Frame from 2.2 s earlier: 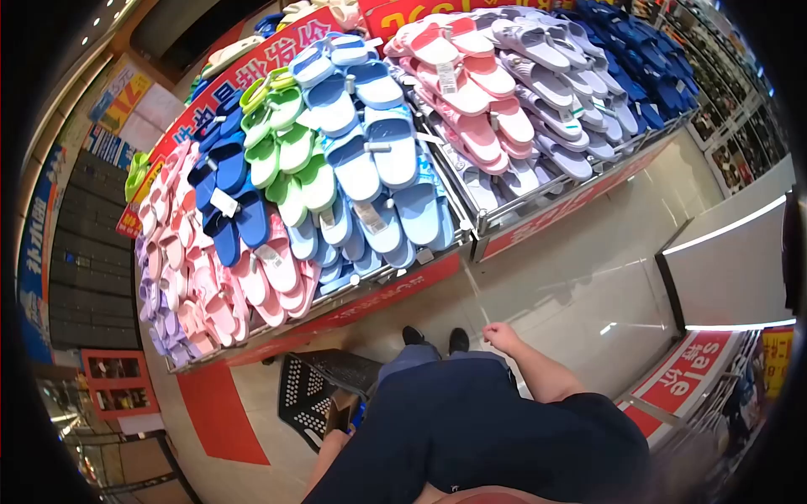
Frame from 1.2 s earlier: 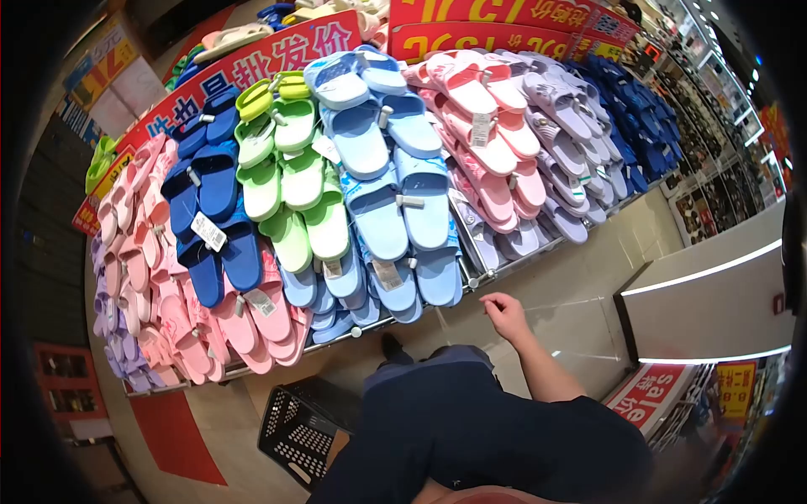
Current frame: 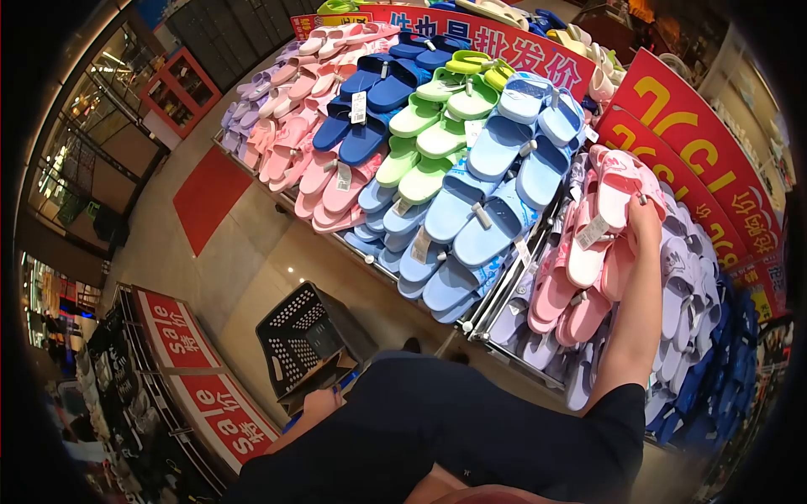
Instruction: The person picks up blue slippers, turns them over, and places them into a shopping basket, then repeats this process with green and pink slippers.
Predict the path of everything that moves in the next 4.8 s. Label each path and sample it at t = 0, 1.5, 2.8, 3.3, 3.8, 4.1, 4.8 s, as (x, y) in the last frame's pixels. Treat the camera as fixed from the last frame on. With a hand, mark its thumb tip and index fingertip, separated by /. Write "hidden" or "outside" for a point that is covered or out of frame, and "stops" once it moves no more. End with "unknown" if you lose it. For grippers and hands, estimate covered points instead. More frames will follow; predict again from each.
black shopping basket with blue handle: (313, 346) (331, 350) (303, 328) stops
left hand: (338, 395)/(330, 399) (292, 420)/(289, 421) (366, 382)/(358, 376) (378, 381)/(370, 370) (377, 317)/(374, 308) (346, 181)/(345, 171) (393, 72)/(385, 71)
right hand: (635, 195)/(645, 202) (633, 200)/(644, 209) (631, 201)/(639, 212) (632, 201)/(640, 213) (630, 201)/(639, 212) (623, 241)/(642, 233) (446, 309)/(449, 288)

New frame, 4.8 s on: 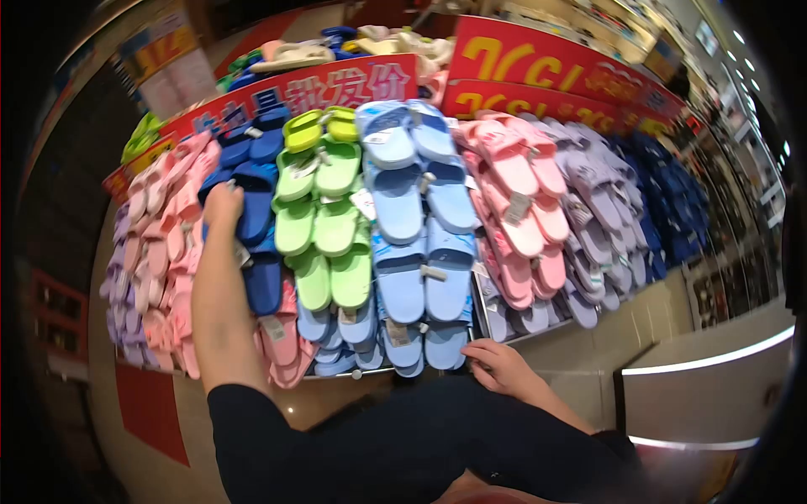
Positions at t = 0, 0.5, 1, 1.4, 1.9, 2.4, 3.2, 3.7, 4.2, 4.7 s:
pair of dark blue slippers: (240, 202) (252, 268) (420, 331) (399, 347) (363, 380) (350, 383) (337, 424) (354, 401) (330, 460) (352, 458)
left hand: (239, 189)/(229, 192) (237, 297)/(238, 299) (430, 376)/(413, 359) (351, 441)/(365, 407) (331, 416)/(361, 372) (308, 415)/(338, 372) (291, 440)/(314, 398) (357, 428)/(333, 416) (341, 463)/(331, 459) (360, 467)/(358, 459)
right hand: (476, 365)/(465, 351) (463, 351)/(444, 329) (477, 308)/(421, 326) (439, 288)/(396, 312) (416, 318)/(393, 333) (425, 414)/(405, 398) (410, 370)/(393, 360) (380, 390)/(353, 375) (357, 450)/(341, 439) (368, 439)/(357, 419)

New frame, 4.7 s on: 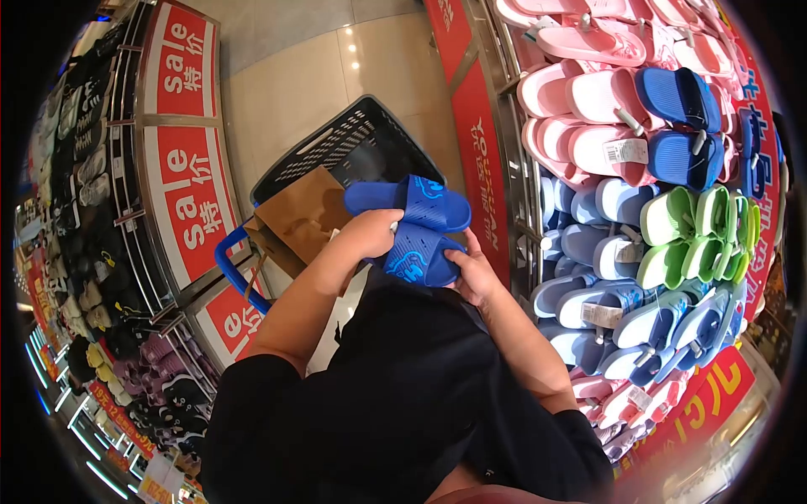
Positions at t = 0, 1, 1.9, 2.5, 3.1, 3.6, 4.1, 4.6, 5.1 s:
pair of dark blue slippers: (410, 227) (379, 165) (386, 167) stops
pair of dark blue slippers: (681, 129) (681, 129) (681, 129) (690, 129) (665, 315) (623, 255) (619, 245) (597, 249) (519, 294)
left hand: (388, 230)/(400, 225) (384, 174)/(383, 160) (544, 161)/(549, 148) (706, 131)/(692, 125) (688, 364)/(685, 358) (629, 335)/(626, 320) (628, 324)/(626, 316) (603, 336)/(621, 316) (510, 329)/(534, 319)
right hand: (447, 251)/(462, 223) (461, 267)/(466, 253) (526, 329)/(530, 306) (562, 392)/(579, 372) (575, 402)/(608, 360) (633, 429)/(599, 448) (594, 415)/(602, 390) (586, 382)/(575, 355) (584, 344)/(583, 322)

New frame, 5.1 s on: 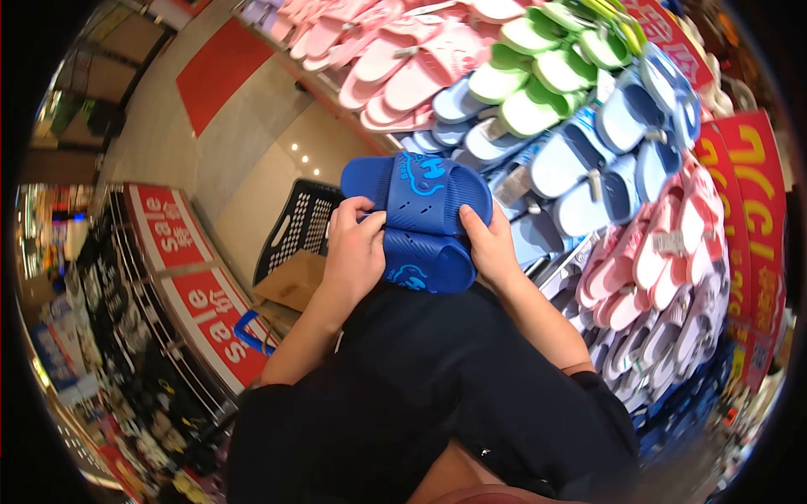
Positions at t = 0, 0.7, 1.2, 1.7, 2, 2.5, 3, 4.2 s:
pair of dark blue slippers: (416, 220) (332, 237) (344, 238) (345, 230) stops
pair of dark blue slippers: outside outside outside outside outside outside outside (512, 105)
left hand: (373, 231)/(382, 211) (329, 237)/(323, 226) (341, 240)/(339, 229) (348, 241)/(342, 233) (355, 244)/(353, 236) (442, 41)/(444, 31) outside (422, 158)/(403, 94)
right hand: (464, 206)/(457, 193) (387, 235)/(388, 233) (409, 245)/(409, 241) (413, 252)/(414, 246) (419, 250)/(420, 242) (493, 247)/(488, 231) (539, 303)/(545, 284) (608, 252)/(573, 177)

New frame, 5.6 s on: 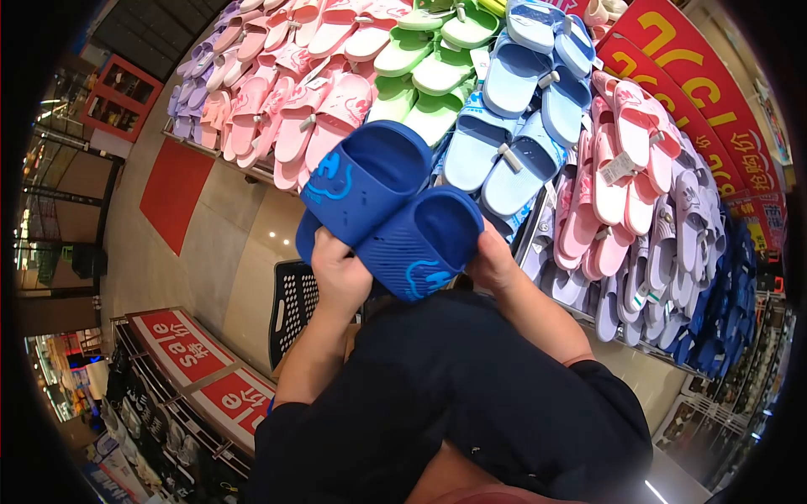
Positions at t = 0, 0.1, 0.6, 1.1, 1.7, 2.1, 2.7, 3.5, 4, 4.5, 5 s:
black shopping basket with blue handle: (300, 309) (300, 309) (300, 309) (300, 309) (300, 309) (300, 309) (300, 309) (300, 309) (300, 309) (300, 309) (318, 299)
pair of dark blue slippers: (391, 214) (366, 208) (356, 214) (362, 211) (367, 265) (340, 300) (334, 294) stops
left hand: (385, 234)/(370, 211) (353, 222)/(356, 205) (337, 219)/(343, 217) (349, 235)/(344, 225) (338, 301)/(339, 276) (323, 297)/(318, 295) (330, 307)/(327, 306) (342, 333)/(340, 333) (327, 336)/(321, 339) (327, 383)/(320, 384) (342, 390)/(336, 388)
right hand: (480, 224)/(437, 200) (483, 228)/(432, 194) (418, 268)/(395, 231) (424, 271)/(421, 216) (366, 244)/(364, 225) (362, 278)/(360, 268) (368, 275)/(367, 270) (438, 240)/(436, 220) (503, 204)/(516, 173) (501, 205)/(511, 174) (499, 207)/(503, 175)

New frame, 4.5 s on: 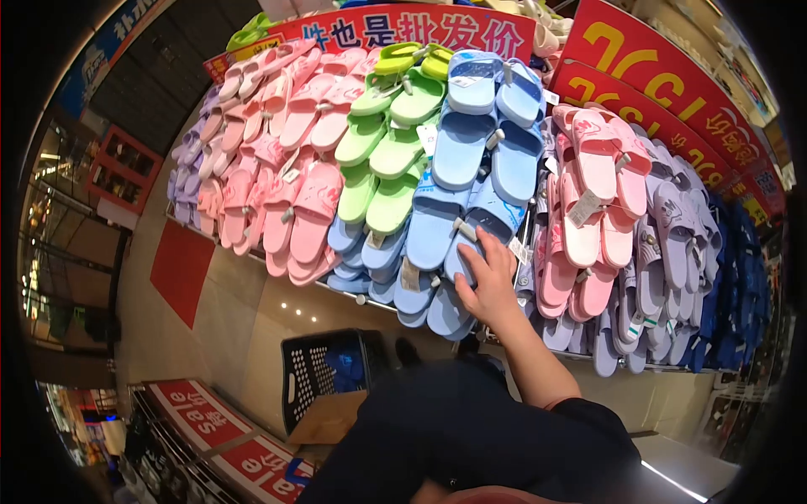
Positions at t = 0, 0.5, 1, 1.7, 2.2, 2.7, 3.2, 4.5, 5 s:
black shopping basket with blue handle: (330, 381) (323, 372) (306, 347) (283, 338) (279, 333) (278, 329) (278, 331) (272, 335) (270, 339)
left hand: (335, 447)/(330, 449) (349, 453)/(343, 452) (325, 409)/(318, 411) (300, 383)/(293, 387) (296, 369)/(286, 373) (291, 367)/(280, 372) (282, 382)/(272, 389) (270, 392)/(265, 404) (264, 397)/(259, 408)
right hand: (461, 278)/(465, 247) (461, 279)/(459, 248) (460, 279)/(459, 249) (372, 296)/(373, 264) (412, 288)/(423, 256) (420, 286)/(427, 257) (420, 284)/(424, 254) (416, 282)/(419, 254) (414, 282)/(416, 254)

